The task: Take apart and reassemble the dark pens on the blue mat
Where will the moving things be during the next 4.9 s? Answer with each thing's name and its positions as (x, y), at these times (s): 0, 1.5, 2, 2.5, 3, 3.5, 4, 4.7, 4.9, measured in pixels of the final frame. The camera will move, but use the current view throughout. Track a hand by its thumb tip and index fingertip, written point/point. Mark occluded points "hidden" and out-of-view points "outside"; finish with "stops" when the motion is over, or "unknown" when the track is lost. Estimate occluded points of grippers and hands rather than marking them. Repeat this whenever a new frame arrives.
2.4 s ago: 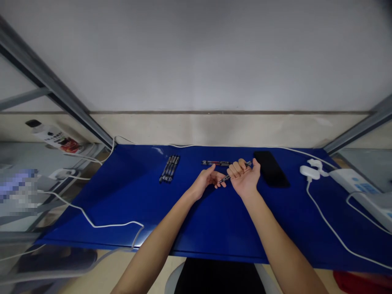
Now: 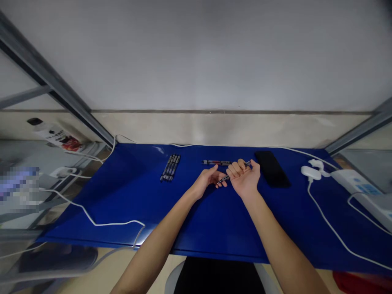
black pen: (235, 173) (235, 172) (234, 174) (233, 173) (217, 162) (200, 161) (184, 163) (180, 164) (180, 164)
left hand: (217, 164)/(228, 180) (213, 162)/(228, 180) (219, 166)/(228, 181) (219, 166)/(228, 180) (209, 161)/(211, 161) (203, 157)/(205, 158) (187, 162)/(183, 161) (182, 163)/(178, 162) (181, 162)/(177, 162)
right hand: (250, 159)/(248, 171) (253, 157)/(248, 171) (250, 157)/(247, 172) (254, 157)/(246, 171) (239, 154)/(227, 161) (208, 176)/(210, 186) (215, 170)/(219, 179) stops

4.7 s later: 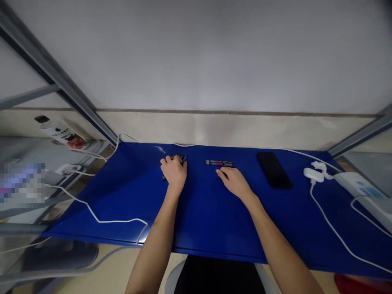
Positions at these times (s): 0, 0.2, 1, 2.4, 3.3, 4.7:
left hand: (185, 162)/(180, 162) (184, 162)/(180, 162) (187, 158)/(184, 159) (215, 168)/(214, 170) (216, 167)/(215, 169) (206, 161)/(205, 166)
right hand: (218, 170)/(221, 180) (218, 170)/(221, 180) (224, 168)/(221, 168) (219, 171)/(215, 172) (220, 170)/(219, 158) (243, 163)/(242, 161)

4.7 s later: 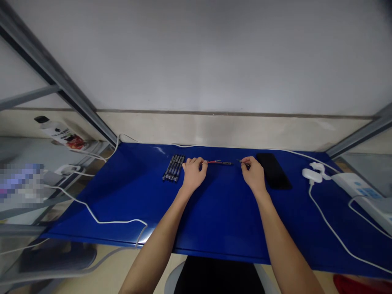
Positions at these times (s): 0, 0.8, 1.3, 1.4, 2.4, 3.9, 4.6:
left hand: (206, 161)/(204, 167) (210, 162)/(206, 168) (208, 161)/(206, 168) (208, 161)/(206, 168) (208, 161)/(205, 168) (208, 161)/(205, 168) (214, 167)/(211, 172)
right hand: (243, 164)/(241, 162) (227, 163)/(227, 166) (228, 163)/(226, 169) (227, 164)/(226, 169) (226, 164)/(226, 168) (226, 164)/(227, 167) (218, 169)/(217, 172)

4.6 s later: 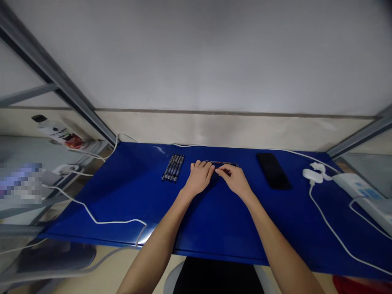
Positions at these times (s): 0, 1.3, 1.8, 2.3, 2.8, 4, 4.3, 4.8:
black pen: (218, 165) (220, 165) (219, 171) (217, 170) (219, 168) (218, 168) (217, 167) (210, 165)
left hand: (214, 167)/(211, 172) (210, 164)/(208, 169) (220, 173)/(220, 170) (220, 173)/(218, 170) (218, 169)/(218, 170) (217, 169)/(219, 169) (216, 168)/(217, 169) (221, 172)/(221, 171)
right hand: (217, 169)/(216, 172) (225, 166)/(224, 164) (222, 164)/(223, 180) (221, 166)/(221, 175) (220, 167)/(222, 181) (221, 167)/(219, 173) (219, 169)/(217, 171) (222, 164)/(225, 178)

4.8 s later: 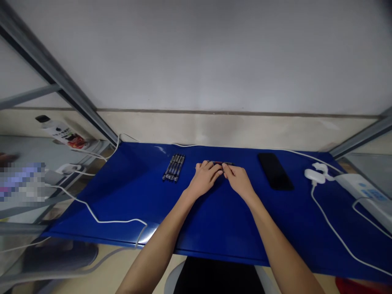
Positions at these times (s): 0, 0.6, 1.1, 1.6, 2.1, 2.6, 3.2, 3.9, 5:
black pen: (211, 165) (202, 162) (215, 162) (228, 170) (229, 171) (234, 174) (237, 172) stops
left hand: (222, 171)/(222, 171) (198, 152)/(203, 157) (206, 156)/(206, 157) (225, 173)/(228, 179) (226, 177)/(223, 186) (228, 174)/(229, 188) (213, 161)/(232, 180) (212, 161)/(232, 181) (210, 160)/(231, 180)
right hand: (223, 164)/(226, 178) (210, 176)/(208, 176) (226, 162)/(224, 169) (244, 154)/(233, 160) (241, 155)/(235, 163) (260, 157)/(248, 171) (256, 157)/(251, 170) stops

